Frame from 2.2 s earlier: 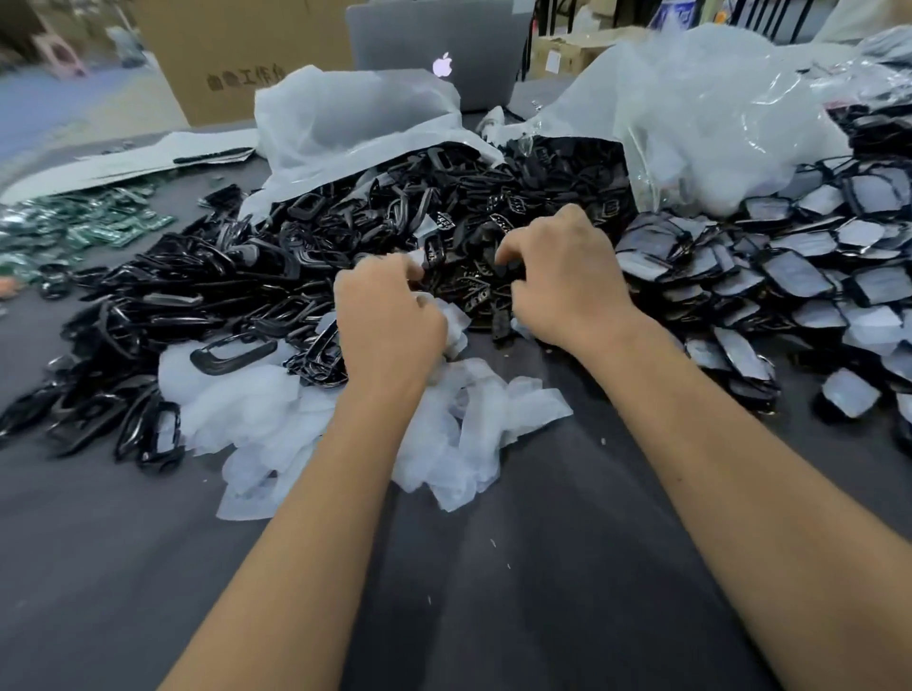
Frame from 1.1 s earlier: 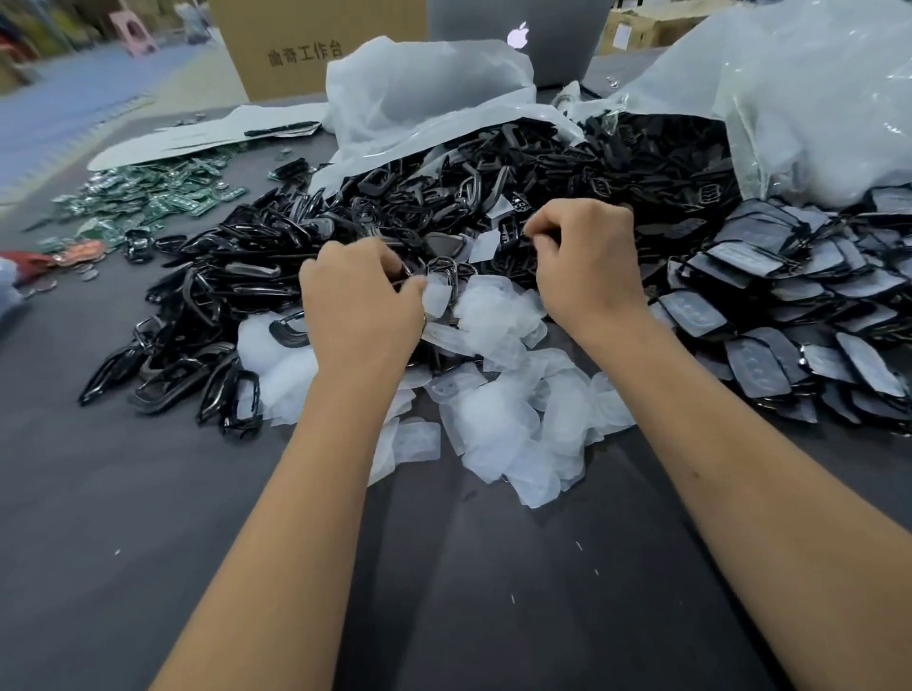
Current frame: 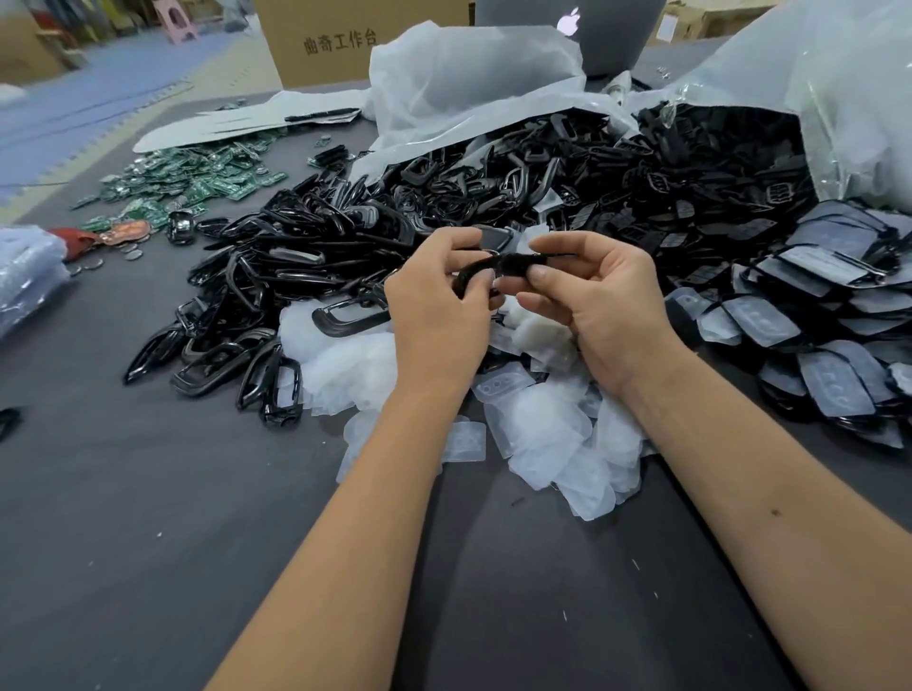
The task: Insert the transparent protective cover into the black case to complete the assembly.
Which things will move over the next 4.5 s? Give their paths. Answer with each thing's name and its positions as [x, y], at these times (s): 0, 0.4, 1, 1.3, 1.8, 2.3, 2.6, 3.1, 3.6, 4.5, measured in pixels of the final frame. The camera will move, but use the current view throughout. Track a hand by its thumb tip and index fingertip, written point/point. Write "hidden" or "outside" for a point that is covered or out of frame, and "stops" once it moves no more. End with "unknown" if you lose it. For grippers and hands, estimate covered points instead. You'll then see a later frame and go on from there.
glossy black case frame: [479, 274] [489, 269] [489, 262] [500, 266] [500, 266] [504, 270] [503, 274] [502, 262] [490, 259] [438, 255]
black button panel: [522, 264] [538, 252] [520, 253] [516, 263] [511, 265] [513, 270] [512, 273] [510, 261] [500, 256] [448, 252]
left hand: [475, 277]/[481, 242] [449, 264]/[475, 243] [463, 270]/[479, 242] [464, 282]/[489, 249] [476, 272]/[495, 249] [489, 277]/[492, 260] [499, 277]/[488, 269] [495, 273]/[486, 264] [491, 274]/[477, 258] [442, 265]/[430, 247]
right hand: [532, 274]/[529, 252] [542, 262]/[532, 240] [539, 262]/[531, 246] [534, 268]/[532, 252] [526, 260]/[537, 262] [529, 262]/[542, 267] [525, 261]/[540, 269] [518, 262]/[531, 259] [510, 264]/[521, 262] [494, 368]/[495, 380]

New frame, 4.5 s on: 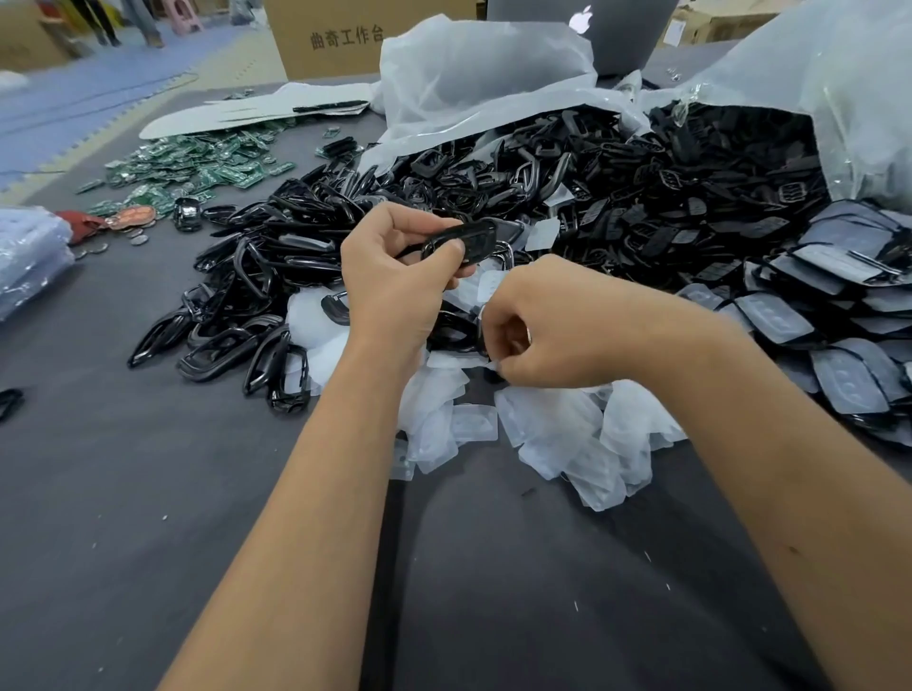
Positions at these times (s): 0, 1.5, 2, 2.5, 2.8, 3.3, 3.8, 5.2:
glossy black case frame: [450, 245] [505, 259] [505, 259] [513, 259] [513, 260] [521, 254] stops
black button panel: [460, 242] [509, 260] [511, 259] [517, 259] stops
left hand: [453, 255]/[443, 236] [477, 278]/[509, 237] [487, 264]/[513, 237] [483, 266]/[515, 239] [495, 270]/[514, 239] [515, 262]/[515, 244] [507, 262]/[508, 254] [494, 249]/[504, 247]
right hand: [504, 360]/[506, 371] [524, 247]/[540, 252] [530, 241]/[547, 249] [535, 246]/[548, 252] [531, 250]/[550, 256] [537, 247]/[553, 244] [529, 251]/[542, 250] [528, 236]/[539, 252]

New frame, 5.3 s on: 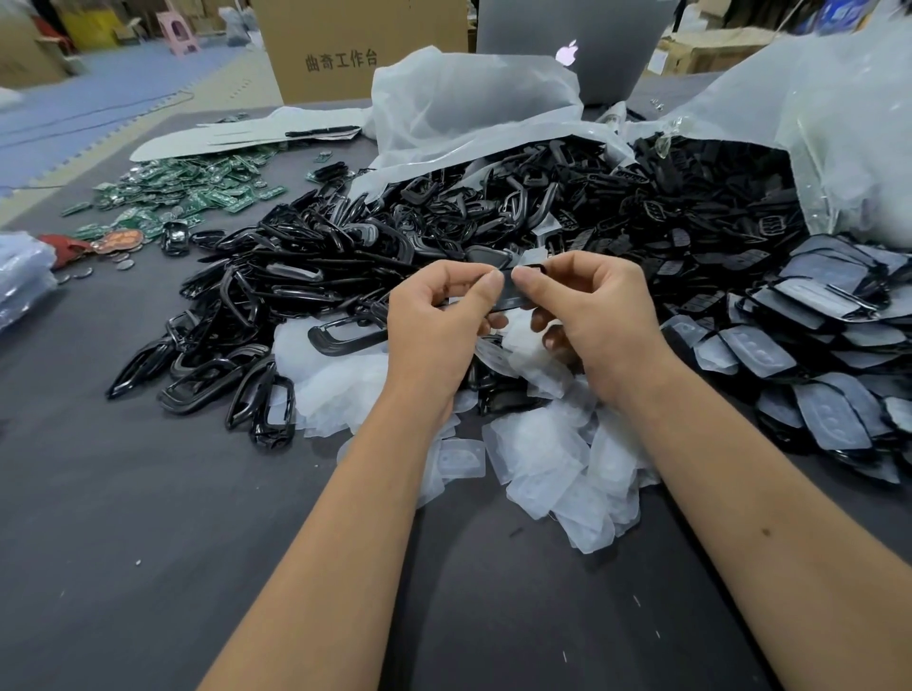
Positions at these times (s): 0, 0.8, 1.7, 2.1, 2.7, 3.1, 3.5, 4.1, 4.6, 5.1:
left hand: [491, 281]/[495, 278] [489, 293]/[488, 283] [501, 292]/[488, 285] [499, 286]/[481, 283] [493, 288]/[483, 285] [500, 279]/[498, 291] [495, 281]/[498, 283] [488, 269]/[469, 276] [492, 274]/[476, 268] [492, 284]/[495, 285]
right hand: [516, 270]/[527, 285] [522, 276]/[546, 273] [515, 275]/[531, 279] [511, 275]/[525, 274] [520, 268]/[535, 265] [510, 280]/[520, 280] [526, 260]/[516, 277] [531, 260]/[528, 264] [522, 272]/[515, 274] [521, 282]/[516, 276]

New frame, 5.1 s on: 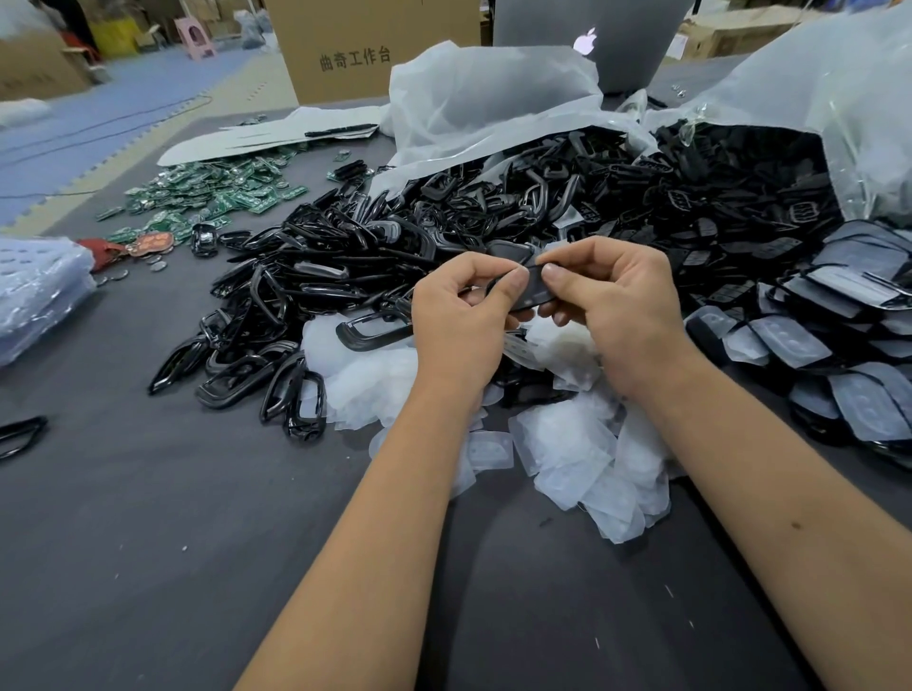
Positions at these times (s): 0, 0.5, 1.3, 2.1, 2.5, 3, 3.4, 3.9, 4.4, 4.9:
glossy black case frame: [523, 286] [522, 291] [517, 254] [513, 258] [522, 274] [525, 273] [518, 267] [514, 272] stops
black button panel: [526, 286] [524, 291] [518, 254] [514, 260] [522, 276] [527, 273] [518, 267] [514, 272] [519, 277] [517, 279]
translucent protective cover: [529, 286] [525, 291] hidden hidden [522, 273] [528, 273] [517, 266] [514, 272] [521, 277] [518, 279]
left hand: [516, 279]/[519, 279] [508, 284]/[514, 286] [495, 259]/[507, 264] [492, 256]/[504, 263] [505, 275]/[508, 274] [508, 282]/[491, 267] [504, 264]/[489, 265] [491, 262]/[485, 269] [500, 266]/[489, 273] [510, 282]/[505, 274]
right hand: [545, 276]/[540, 269] [549, 271]/[548, 251] [541, 259]/[533, 265] [535, 282]/[533, 253] [557, 277]/[540, 254] [551, 260]/[551, 263] [533, 262]/[541, 264] [530, 268]/[536, 267] [537, 264]/[540, 268] [541, 264]/[547, 263]

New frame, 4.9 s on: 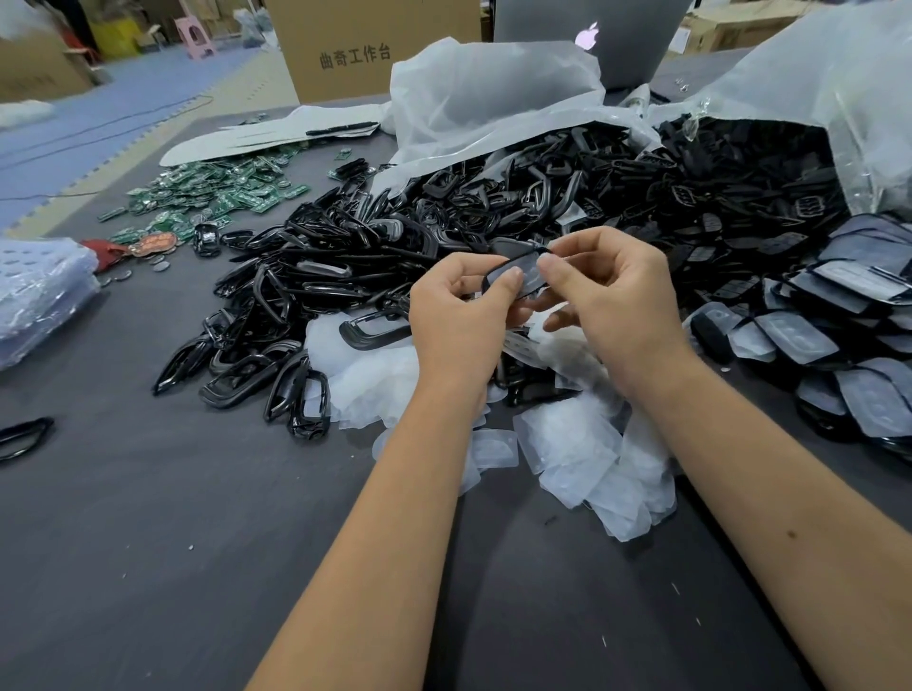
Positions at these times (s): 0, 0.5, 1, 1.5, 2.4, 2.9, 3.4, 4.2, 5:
glossy black case frame: [517, 276] [526, 278] [535, 273] [537, 273] [537, 274] [532, 284] stops
black button panel: [520, 276] [529, 278] [538, 275] [540, 275] [538, 274] [535, 284] stops
translucent protective cover: [522, 276] [532, 279] [542, 276] [544, 275] [540, 274] [538, 286] stops
left hand: [513, 279]/[508, 272] [512, 278]/[523, 266] [524, 277]/[532, 265] [528, 276]/[533, 266] [519, 272]/[531, 265] [521, 281]/[527, 277] [507, 287]/[529, 267] [523, 285]/[522, 263] [514, 283]/[517, 273]
right hand: [544, 261]/[550, 260] [555, 267]/[553, 267] [548, 262]/[555, 265] [559, 257]/[562, 265] [555, 244]/[547, 265] [550, 265]/[549, 282] [544, 263]/[553, 283] [546, 263]/[554, 281] [556, 268]/[537, 277]

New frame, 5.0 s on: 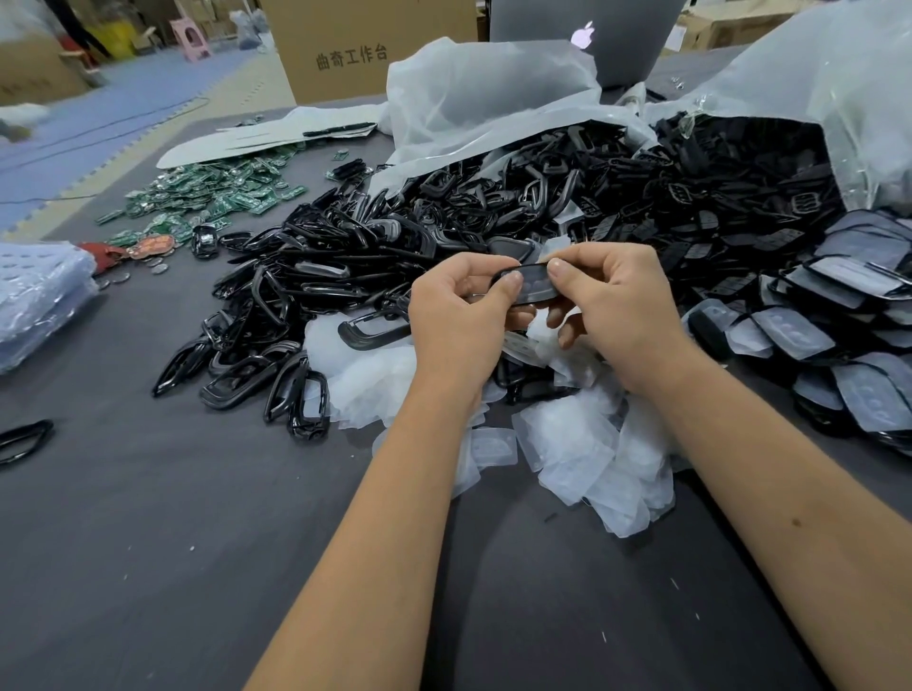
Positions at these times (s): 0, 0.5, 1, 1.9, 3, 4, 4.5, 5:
glossy black case frame: [526, 284] [522, 289] [522, 291] [512, 266] [520, 255] [517, 256] [518, 261] [523, 282]
black button panel: [529, 284] [525, 289] [525, 291] [515, 266] [521, 257] [520, 259] [521, 264] [523, 283]
left hand: [512, 282]/[514, 272] [514, 288]/[516, 273] [529, 303]/[517, 277] [500, 262]/[510, 262] [504, 263]/[513, 257] [497, 251]/[506, 262] [501, 252]/[507, 262] [486, 236]/[510, 283]
right hand: [553, 266]/[534, 276] [539, 268]/[541, 284] [544, 270]/[562, 280] [539, 264]/[532, 276] [552, 257]/[554, 238] [539, 283]/[534, 258] [537, 290]/[533, 265] [555, 279]/[543, 278]

